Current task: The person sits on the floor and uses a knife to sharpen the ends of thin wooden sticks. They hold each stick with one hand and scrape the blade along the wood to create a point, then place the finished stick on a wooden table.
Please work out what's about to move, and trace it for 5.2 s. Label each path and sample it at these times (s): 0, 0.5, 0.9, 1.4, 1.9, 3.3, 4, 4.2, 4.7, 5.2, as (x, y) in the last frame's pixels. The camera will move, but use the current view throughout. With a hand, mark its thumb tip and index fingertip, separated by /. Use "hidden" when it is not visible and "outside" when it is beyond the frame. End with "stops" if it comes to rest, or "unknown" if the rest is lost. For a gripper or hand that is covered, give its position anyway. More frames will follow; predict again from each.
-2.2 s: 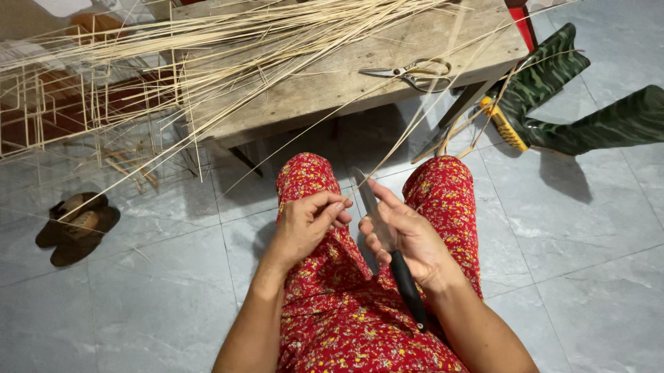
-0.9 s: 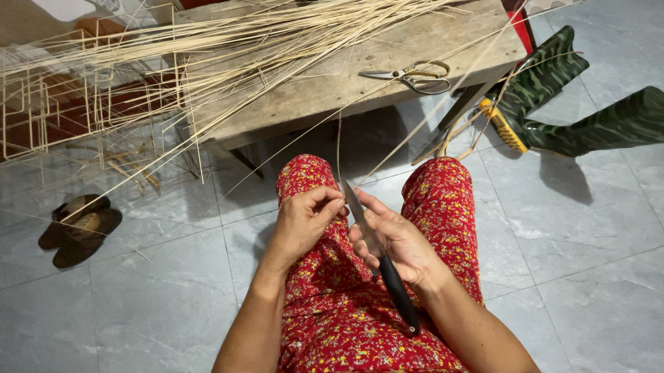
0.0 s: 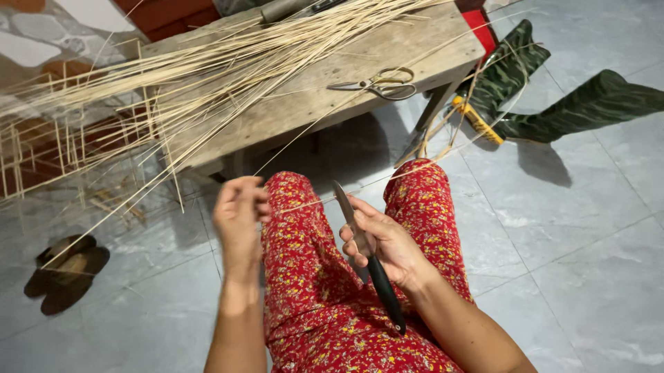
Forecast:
black-handled knife: (370, 258) (366, 256) (412, 206) (401, 222) (363, 242) (388, 205) (372, 241) (373, 241) (372, 245) (385, 239)
thin bamboo stick: (399, 174) (408, 159) (393, 141) (377, 161) (343, 167) (371, 139) (398, 121) (401, 128) (402, 127) (419, 147)
thin bamboo sliver: (317, 118) (323, 105) (291, 132) hidden hidden hidden hidden hidden hidden hidden
left hand: (248, 183)/(257, 180) (292, 201)/(298, 200) (262, 201)/(267, 201) (181, 183)/(185, 180) (152, 182)/(146, 178) (253, 280)/(262, 263) (327, 214)/(338, 200) (328, 216)/(339, 200) (329, 219)/(336, 198) (332, 220)/(340, 205)
right hand: (360, 213)/(341, 196) (356, 214)/(338, 195) (416, 165)/(400, 140) (398, 188)/(380, 162) (346, 207)/(329, 187) (381, 166)/(366, 144) (356, 242)/(368, 177) (354, 237)/(362, 181) (355, 238)/(352, 196) (384, 221)/(358, 187)

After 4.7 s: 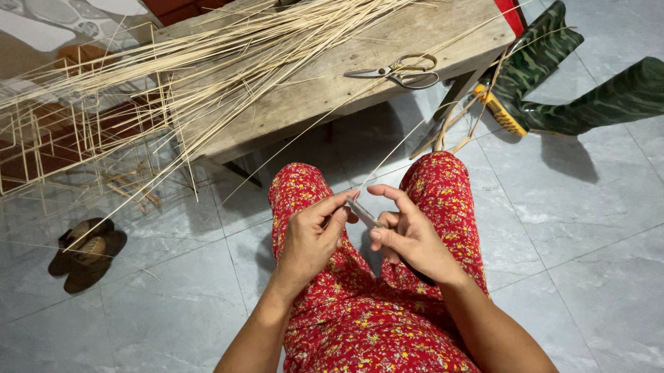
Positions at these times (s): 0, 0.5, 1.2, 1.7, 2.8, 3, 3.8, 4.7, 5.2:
black-handled knife: (389, 239) (403, 234) (400, 237) (398, 240) (383, 233) (383, 232) (384, 233) (453, 228) (386, 221)
thin bamboo stick: (425, 119) (443, 141) (489, 150) (467, 140) (432, 157) (432, 168) (436, 158) (417, 159) (424, 160)
left hand: (346, 212)/(354, 191) (350, 213)/(358, 198) (352, 208)/(352, 203) (346, 202)/(346, 200) (338, 210)/(336, 173) (337, 209)/(331, 163) (336, 206)/(325, 160) (319, 205)/(298, 168) (325, 209)/(310, 172)
right hand: (372, 232)/(370, 190) (403, 216)/(376, 180) (397, 215)/(372, 190) (382, 225)/(371, 198) (369, 236)/(357, 193) (370, 234)/(357, 197) (374, 235)/(358, 192) (443, 193)/(454, 143) (368, 226)/(356, 183)

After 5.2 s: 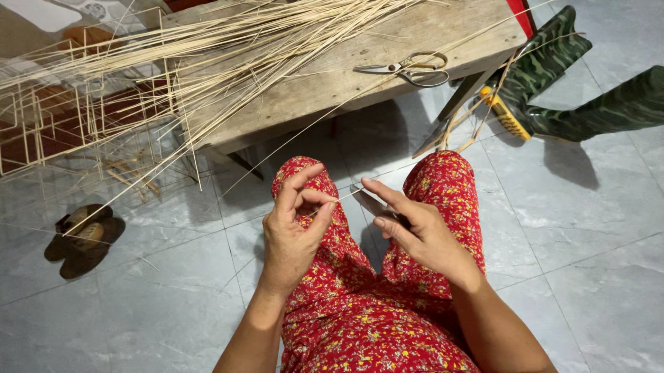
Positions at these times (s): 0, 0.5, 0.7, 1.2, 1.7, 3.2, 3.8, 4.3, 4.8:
black-handled knife: (394, 219) (395, 227) (396, 225) (393, 244) (407, 228) (389, 234) (403, 223) (387, 231) (391, 227)
thin bamboo stick: (436, 157) (443, 160) (444, 158) (444, 161) (436, 155) (493, 116) (470, 112) (472, 109) (457, 116)
left hand: (333, 204)/(320, 166) (330, 202)/(317, 165) (332, 204)/(320, 168) (336, 204)/(325, 172) (328, 202)/(315, 171) (350, 213)/(353, 206) (335, 225)/(340, 214) (351, 210)/(350, 210) (346, 222)/(350, 213)
right hand: (375, 223)/(365, 178) (382, 234)/(379, 182) (380, 233)/(376, 181) (375, 233)/(362, 199) (387, 232)/(383, 185) (369, 223)/(361, 196) (385, 206)/(380, 186) (367, 221)/(362, 197) (374, 213)/(371, 194)

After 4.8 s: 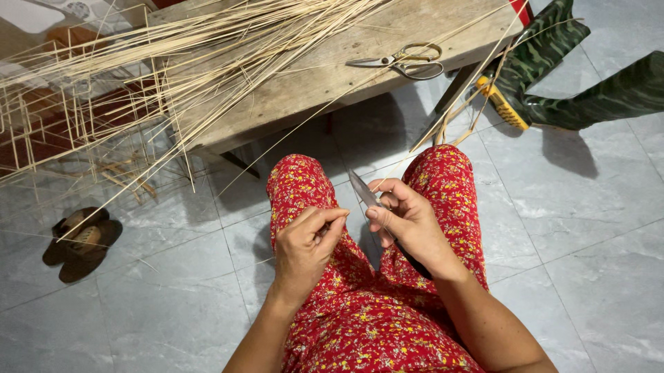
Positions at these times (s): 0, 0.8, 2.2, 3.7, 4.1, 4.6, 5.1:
black-handled knife: (387, 224) (391, 229) (521, 177) (420, 211) (436, 166) (437, 154) (441, 150)
thin bamboo stick: (451, 112) (451, 108) (413, 132) (474, 108) (475, 38) (477, 45) (470, 44)
left hand: (342, 220)/(345, 210) (340, 230)/(344, 217) (287, 238)/(293, 225) (344, 204)/(347, 195) (353, 127)/(355, 123) (380, 89)/(380, 85) (384, 109)/(382, 92)
right hand: (370, 211)/(366, 192) (369, 213)/(365, 200) (526, 145)/(541, 121) (410, 190)/(400, 157) (439, 129)/(431, 109) (441, 116)/(435, 108) (441, 114)/(433, 107)

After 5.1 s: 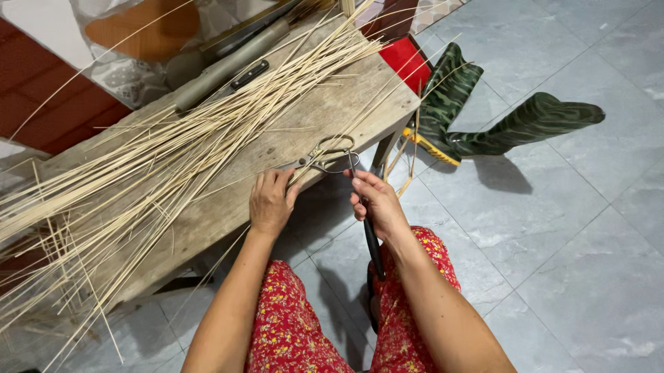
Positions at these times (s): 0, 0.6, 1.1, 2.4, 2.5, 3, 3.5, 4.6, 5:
black-handled knife: (366, 216) (363, 218) (361, 215) (363, 222) (363, 222) (358, 218) (363, 233) (408, 273) (360, 314)
thin bamboo stick: (358, 117) (325, 142) stops
thin curved bamboo stick: (83, 70) (83, 70) (83, 70) (85, 120) (83, 121) hidden hidden (328, 295) (330, 310)
left hand: (299, 185)/(292, 170) (296, 171)/(295, 161) (300, 182)/(293, 168) (82, 150)/(60, 137) (72, 143)/(66, 141) outside unknown
right hand: (355, 181)/(347, 173) (352, 183)/(342, 176) (349, 183)/(340, 176) (348, 187)/(340, 181) (348, 188)/(339, 182) (345, 186)/(336, 181) (351, 201)/(339, 191) (397, 243)/(379, 215) (339, 294)/(317, 266)

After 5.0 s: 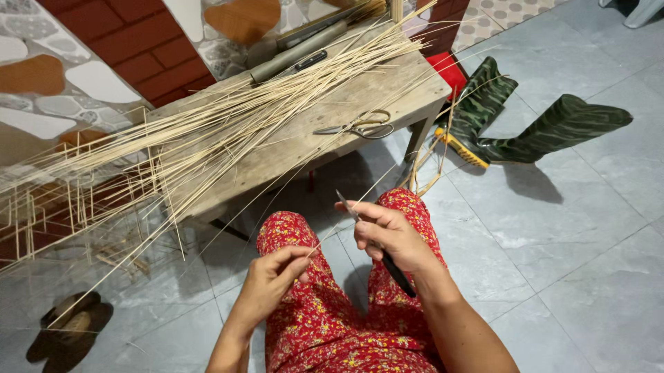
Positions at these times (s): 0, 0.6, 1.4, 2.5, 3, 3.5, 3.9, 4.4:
black-handled knife: (377, 246) (406, 222) (404, 221) (459, 204) (373, 250) (398, 229) (358, 278) (373, 247)
thin curved bamboo stick: (355, 212) (341, 206) (351, 203) (400, 176) (375, 141) (283, 180) (142, 220) (332, 214)
left hand: (301, 262)/(310, 252) (281, 270)/(288, 261) (288, 272)/(295, 262) (281, 251)/(285, 245) (321, 236)/(329, 230) (280, 229)/(286, 221) (238, 223)/(236, 215) (321, 273)/(330, 267)
right hand: (361, 223)/(345, 203) (390, 204)/(385, 176) (387, 204)/(386, 171) (465, 172)/(455, 151) (358, 229)/(344, 203) (394, 206)/(379, 190) (346, 271)/(323, 247) (362, 226)/(344, 208)

